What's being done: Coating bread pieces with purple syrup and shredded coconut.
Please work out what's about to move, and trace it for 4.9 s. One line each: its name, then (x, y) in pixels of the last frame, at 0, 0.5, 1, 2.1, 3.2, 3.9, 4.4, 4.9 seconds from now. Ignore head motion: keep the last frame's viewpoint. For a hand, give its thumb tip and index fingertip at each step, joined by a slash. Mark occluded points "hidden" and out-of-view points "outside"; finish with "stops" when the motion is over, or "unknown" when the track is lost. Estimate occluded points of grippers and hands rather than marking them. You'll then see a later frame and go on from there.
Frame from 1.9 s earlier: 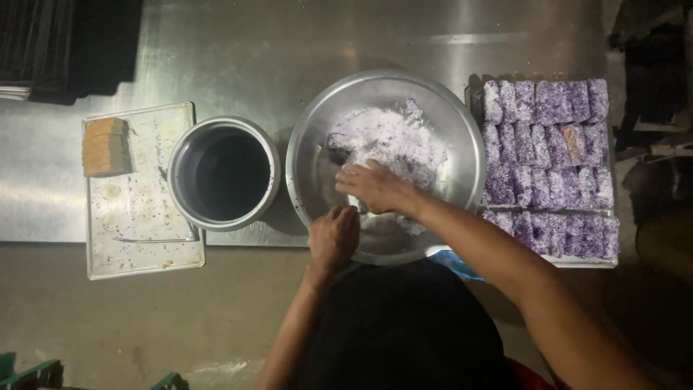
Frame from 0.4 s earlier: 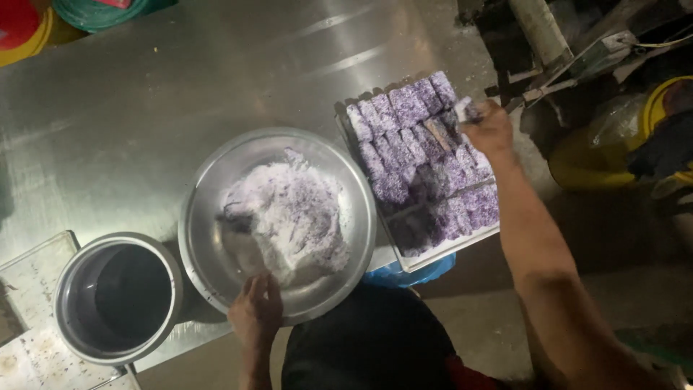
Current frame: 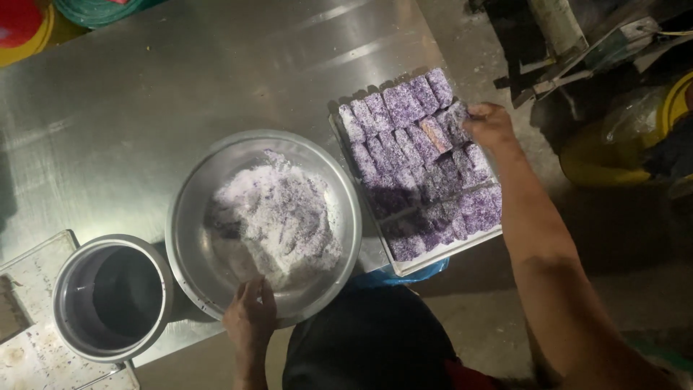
purple coconut-coated bread piece: hidden hidden hidden hidden (334, 208) (390, 188) (389, 195) (388, 203)
right hand: (463, 123)/(470, 110) (458, 125)/(470, 114) (468, 128)/(477, 119) (307, 245)/(298, 229) (330, 224)/(332, 206) (394, 205)/(400, 181) (304, 196)/(308, 175) (254, 220)/(250, 200)

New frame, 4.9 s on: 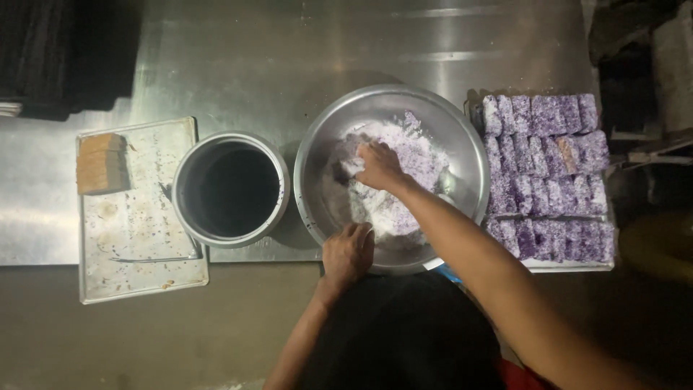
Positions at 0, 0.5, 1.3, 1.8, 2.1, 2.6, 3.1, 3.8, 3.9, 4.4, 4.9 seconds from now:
purple coconut-coated bread piece: hidden hidden (495, 167) (514, 186) (516, 188) stops
purple coconut-coated bread piece: hidden hidden hidden hidden hidden hidden hidden (404, 185) (424, 181) (545, 180) (538, 193)
left hand: (371, 234)/(369, 229) (372, 230)/(371, 225) (375, 234)/(372, 227) (377, 236)/(374, 231) (378, 236)/(374, 231) (379, 238)/(376, 234) (372, 238)/(369, 233) (382, 236)/(380, 229) stops
right hand: (361, 175)/(361, 155) (394, 169)/(391, 148) (489, 181)/(501, 162) (514, 195)/(526, 181) (519, 188)/(533, 175) (359, 193)/(360, 174) (396, 191)/(393, 178) (406, 198)/(411, 174) (429, 192)/(435, 171) (540, 190)/(560, 178) (545, 187)/(559, 172)

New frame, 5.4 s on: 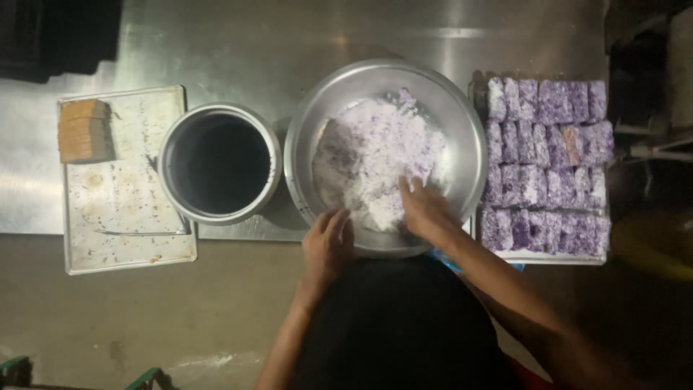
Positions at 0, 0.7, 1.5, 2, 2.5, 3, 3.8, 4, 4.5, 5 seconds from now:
large steel mixing bowl: (386, 158) (374, 160) (354, 152) stops
metal tongs: (165, 222) (165, 222) (165, 222) (165, 222) (137, 211) (166, 196) (161, 186) (152, 189) (125, 191) (111, 205)
left hand: (349, 222)/(347, 211) (284, 227)/(281, 209) (438, 168)/(430, 126) (303, 251)/(287, 216) (149, 303)/(128, 294) (126, 303)/(114, 295) (213, 335)/(210, 338) (187, 329)/(190, 328) (81, 215)/(118, 200) (85, 209)/(113, 201)
right hand: (413, 214)/(406, 170) (399, 164)/(402, 166) (440, 167)/(436, 148) (387, 153)/(386, 141) (155, 244)/(138, 235) (167, 226)/(165, 216) (163, 217)/(164, 199) (152, 214)/(159, 207) (129, 223)/(136, 202) (107, 243)/(115, 206)

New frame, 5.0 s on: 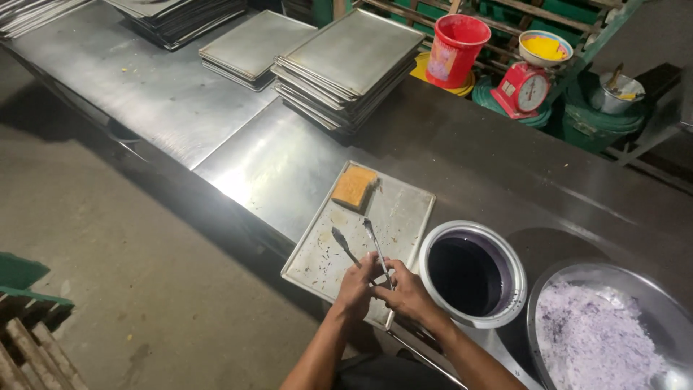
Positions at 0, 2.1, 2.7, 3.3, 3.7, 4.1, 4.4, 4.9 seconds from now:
metal tongs: (366, 258) (377, 212) (489, 259) (501, 296) (504, 303) (503, 297) (507, 302) (506, 306)
golden bread slice: hidden (350, 194) (457, 225) (476, 275) (485, 288) hidden hidden hidden
right hand: (372, 292)/(383, 264) (389, 218)/(391, 215) (496, 286)/(506, 273) (515, 320)/(519, 315) (513, 326)/(519, 319) (516, 323)/(522, 317) (517, 328)/(525, 319) (517, 331)/(524, 323)

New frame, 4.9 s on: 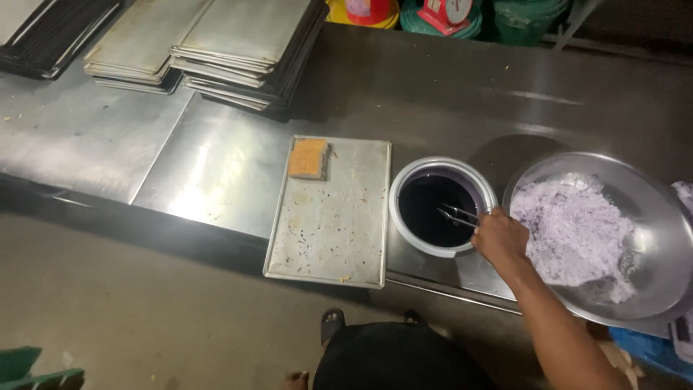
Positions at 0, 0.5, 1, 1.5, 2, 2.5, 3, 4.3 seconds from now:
crumb-strewn metal baking tray: (332, 209) (332, 209) (332, 209) (332, 209) (331, 198) (314, 200) (322, 214) (339, 218)
metal tongs: (462, 217) (461, 217) (458, 214) (478, 218) (485, 220) (491, 221) (494, 222) (582, 206)
stack of plain bread slices: (309, 158) (309, 158) (309, 158) (309, 158) (310, 147) (290, 135) (299, 143) (321, 143)
golden bread slice: hidden hidden (428, 193) (455, 180) (464, 181) (477, 182) (477, 183) (579, 212)
left hand: (308, 353)/(304, 361) (244, 237)/(217, 230) (271, 256)/(256, 246) (289, 330)/(281, 326) (299, 261)/(310, 264) (280, 261)/(291, 263) (273, 288)/(291, 280) (292, 291)/(306, 283)
right hand: (478, 234)/(482, 225) (476, 232)/(480, 225) (477, 237)/(481, 223) (486, 241)/(495, 230) (492, 244)/(503, 232) (499, 245)/(511, 233) (500, 246)/(513, 236) (585, 238)/(608, 223)

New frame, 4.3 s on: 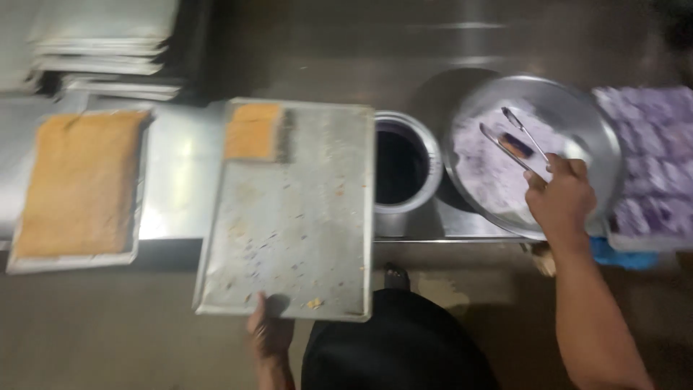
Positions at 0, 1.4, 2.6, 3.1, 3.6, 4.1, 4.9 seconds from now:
crumb-strewn metal baking tray: (290, 208) (324, 208) (265, 220) (268, 218) stops
metal tongs: (522, 146) (330, 149) (418, 169) stops
stack of plain bread slices: (253, 132) (296, 118) (216, 148) (218, 146) (225, 145) stops
golden bread slice: hidden (289, 144) (396, 161) (406, 168) (407, 170) hidden hidden
left hand: (256, 294)/(270, 282) (291, 282)/(298, 262) (248, 307)/(254, 285) (247, 306)/(254, 283) (252, 304)/(257, 283) stops
right hand: (528, 178)/(547, 159) (356, 169)/(354, 144) (434, 184)/(438, 176) stops

